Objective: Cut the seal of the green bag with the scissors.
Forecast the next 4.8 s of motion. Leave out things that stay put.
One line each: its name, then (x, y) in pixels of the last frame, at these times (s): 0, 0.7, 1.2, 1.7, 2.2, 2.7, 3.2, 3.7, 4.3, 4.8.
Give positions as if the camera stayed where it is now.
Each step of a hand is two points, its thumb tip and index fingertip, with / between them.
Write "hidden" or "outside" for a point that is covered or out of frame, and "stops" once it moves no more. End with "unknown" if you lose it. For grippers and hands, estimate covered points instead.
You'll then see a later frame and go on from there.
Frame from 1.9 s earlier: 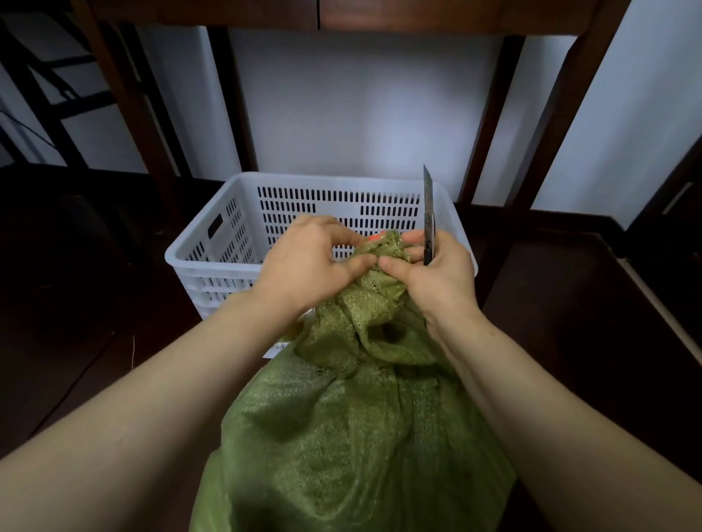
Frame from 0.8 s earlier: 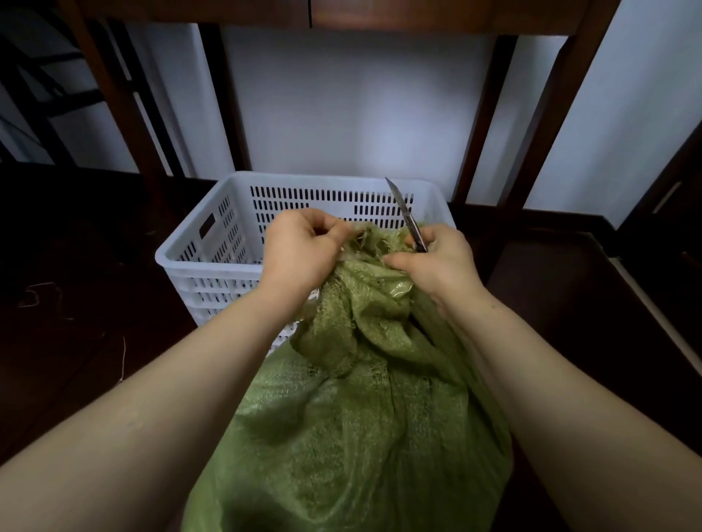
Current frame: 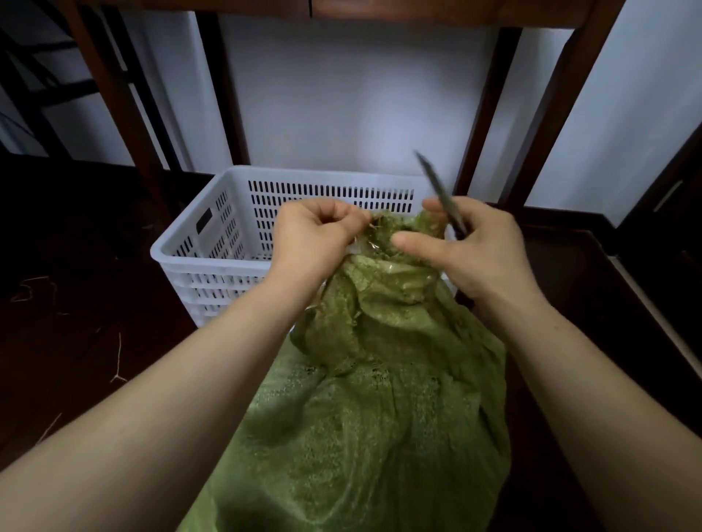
green woven sack: (362, 406) (390, 412) (363, 415) (364, 412) (386, 389) (386, 389) (375, 398) (375, 401) (370, 403) (370, 404)
metal utility knife: (452, 212) (495, 231) (467, 229) (465, 242) (492, 204) (455, 215) (455, 230) (433, 232) (421, 244) (418, 252)
left hand: (365, 213)/(363, 225) (450, 250)/(420, 273) (392, 279)/(395, 254) (381, 267)/(391, 227) (429, 230)/(430, 191) (420, 236)/(401, 191) (404, 247)/(380, 200) (421, 251)/(391, 194) (401, 257)/(388, 203) (406, 256)/(402, 208)
right hand: (392, 237)/(414, 212) (454, 232)/(464, 230) (431, 250)/(436, 240) (457, 221)/(444, 225) (492, 206)/(476, 227) (455, 215)/(440, 233) (456, 236)/(442, 248) (439, 231)/(449, 235) (447, 249)/(433, 235) (438, 259)/(424, 243)

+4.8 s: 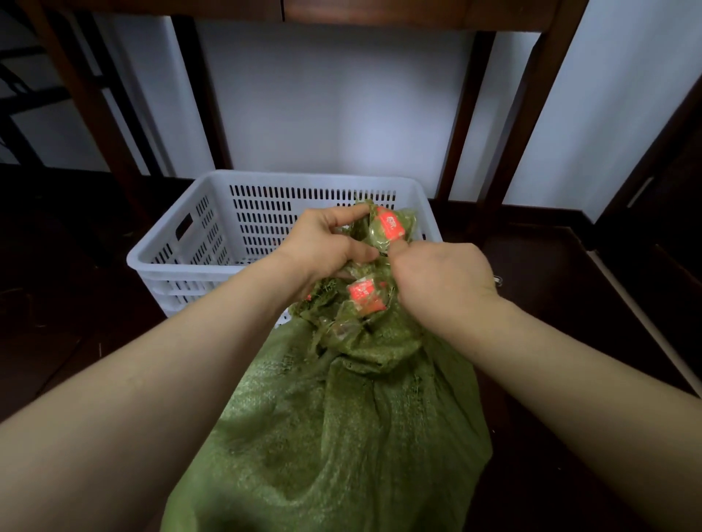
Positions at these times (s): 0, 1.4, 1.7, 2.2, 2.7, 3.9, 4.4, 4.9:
green woven sack: (346, 406) (360, 405) (345, 401) (344, 401) (343, 400) (337, 413) stops
metal utility knife: (391, 252) (430, 195) (418, 206) (416, 237) (425, 267) (398, 252) (393, 249) (376, 256)
left hand: (378, 257)/(374, 209) (390, 265)/(384, 238) (379, 268)/(379, 252) (361, 231)/(366, 230) (335, 227)/(337, 227) (376, 276)/(377, 239) (380, 270)/(375, 232) (381, 271)/(368, 212)
right hand: (410, 259)/(396, 244) (388, 196)/(404, 197) (382, 199)/(393, 203) (373, 242)/(388, 243) (392, 287)/(409, 280) (397, 246)/(413, 247) (392, 239)/(411, 246) (403, 245)/(386, 242)

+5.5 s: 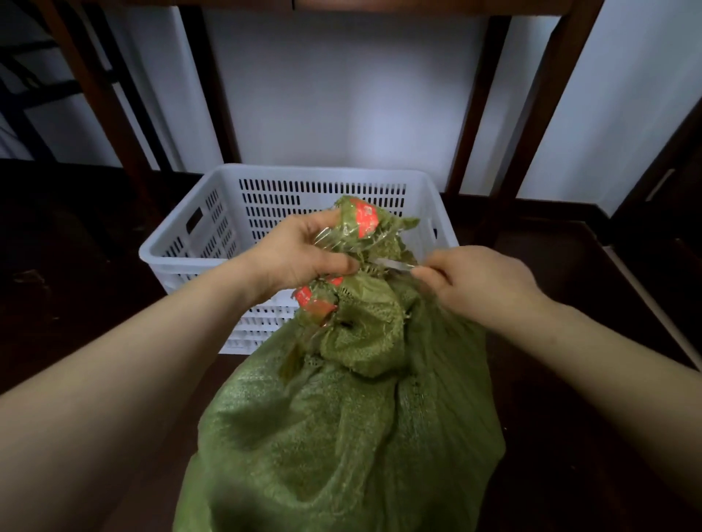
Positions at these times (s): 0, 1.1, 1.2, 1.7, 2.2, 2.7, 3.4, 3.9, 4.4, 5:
green woven sack: (349, 406) (350, 403) (350, 405) (349, 390) (355, 392) (355, 399) (355, 405) (351, 406) (356, 405) (352, 409)
metal utility knife: (406, 267) (449, 207) (452, 208) (412, 174) (422, 254) (434, 215) (423, 243) (454, 257) (447, 234) (409, 232)
left hand: (359, 270)/(368, 227) (375, 275)/(366, 271) (378, 282)/(355, 284) (353, 188)/(347, 161) (365, 239)/(366, 198) (401, 274)/(381, 254) (373, 218)/(376, 238) (381, 270)/(387, 233) (411, 269)/(407, 219) (407, 265)/(400, 213)
right hand: (411, 266)/(423, 284) (427, 215)/(430, 221) (430, 217)/(430, 221) (388, 181)/(399, 196) (386, 216)/(407, 242) (398, 225)/(410, 231) (370, 249)/(387, 257) (433, 212)/(419, 244) (451, 218)/(449, 223) (451, 204)/(444, 230)

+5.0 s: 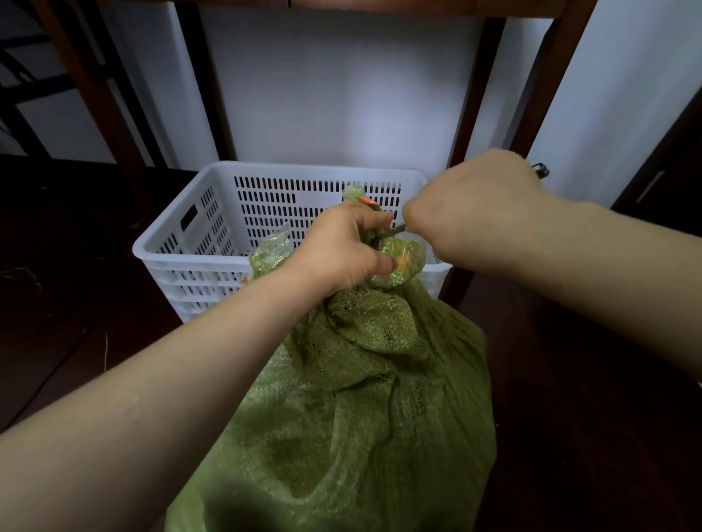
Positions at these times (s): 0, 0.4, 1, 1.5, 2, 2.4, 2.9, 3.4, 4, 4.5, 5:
green woven sack: (344, 404) (342, 407) (341, 407) (340, 408) (342, 405) (344, 400) (343, 390) (359, 418) (349, 400) (349, 424) (352, 433)
metal utility knife: (400, 228) (393, 234) (399, 254) (400, 264) (407, 248) (409, 229) (427, 230) (449, 294) (475, 264) (510, 309) (442, 283)
left hand: (399, 262)/(393, 210) (395, 264)/(394, 216) (380, 272)/(374, 223) (356, 279)/(356, 222) (348, 281)/(376, 194) (388, 254)/(366, 249) (323, 246)/(314, 238) (439, 320)/(429, 305) (302, 245)/(298, 216) (343, 362)/(378, 301) (376, 401)/(375, 339)
right hand: (441, 201)/(435, 226) (423, 217)/(430, 240) (424, 241)/(423, 252) (399, 261)/(409, 273) (368, 225)/(375, 244) (368, 223)/(386, 232) (381, 229)/(402, 235) (404, 267)/(423, 271) (456, 243)/(462, 249) (485, 299)/(494, 300) (419, 315)/(445, 314)

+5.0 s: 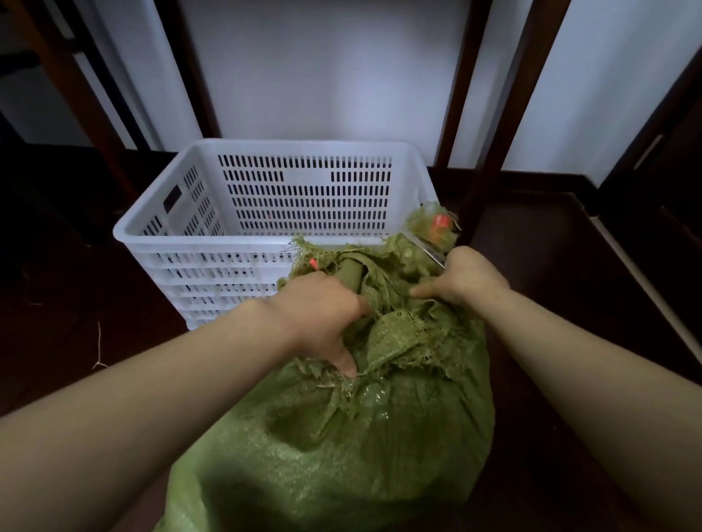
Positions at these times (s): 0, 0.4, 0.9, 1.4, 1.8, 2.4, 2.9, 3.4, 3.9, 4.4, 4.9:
green woven sack: (342, 406) (328, 377) (331, 383) (330, 386) (328, 389) (328, 388) (331, 395) (330, 396) (328, 378) (320, 372) (257, 488)
metal utility knife: (432, 255) (475, 251) (462, 231) (447, 247) (428, 237) (426, 247) (434, 252) (441, 257) (386, 264) (375, 270) (399, 305)
left hand: (364, 373)/(364, 313) (303, 280)/(293, 255) (318, 301)/(306, 290) (320, 302)/(310, 288) (320, 301)/(310, 287) (320, 301)/(311, 285) (338, 246)/(318, 254) (343, 274)/(305, 266) (297, 270)/(279, 263) (290, 298)/(274, 297) (175, 476)/(153, 460)
right hand: (408, 288)/(436, 285) (456, 236)/(459, 241) (453, 212)/(433, 242) (438, 231)/(425, 248) (422, 234)/(409, 246) (426, 265)/(411, 245) (395, 227)/(413, 242) (417, 276)/(453, 258) (384, 286)/(393, 280) (366, 293)/(368, 294) (384, 367)/(387, 376)

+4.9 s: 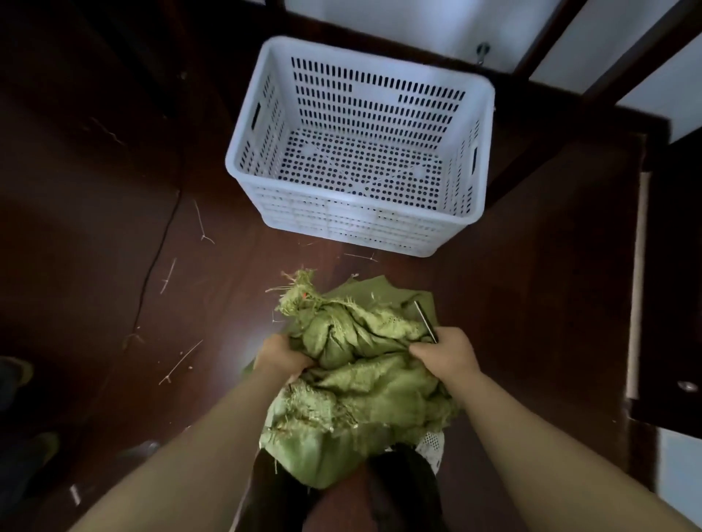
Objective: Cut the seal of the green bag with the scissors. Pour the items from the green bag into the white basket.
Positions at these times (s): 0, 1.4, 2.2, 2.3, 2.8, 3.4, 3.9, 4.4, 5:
green woven sack: (356, 378) outside outside (221, 16) (225, 10) (254, 72) (260, 76) (270, 77) (262, 73)
metal utility knife: (427, 322) outside outside outside outside (371, 37) (421, 45) (403, 72) (392, 98)
left hand: (324, 366)/(305, 351) outside outside outside/(287, 5) outside (161, 63)/(131, 89) (174, 47)/(161, 90) (175, 41)/(160, 82) (158, 39)/(158, 46)
right hand: (412, 350)/(413, 354) outside outside outside outside (351, 51)/(353, 48) (399, 51)/(404, 61) (390, 75)/(409, 65) (377, 96)/(376, 120)

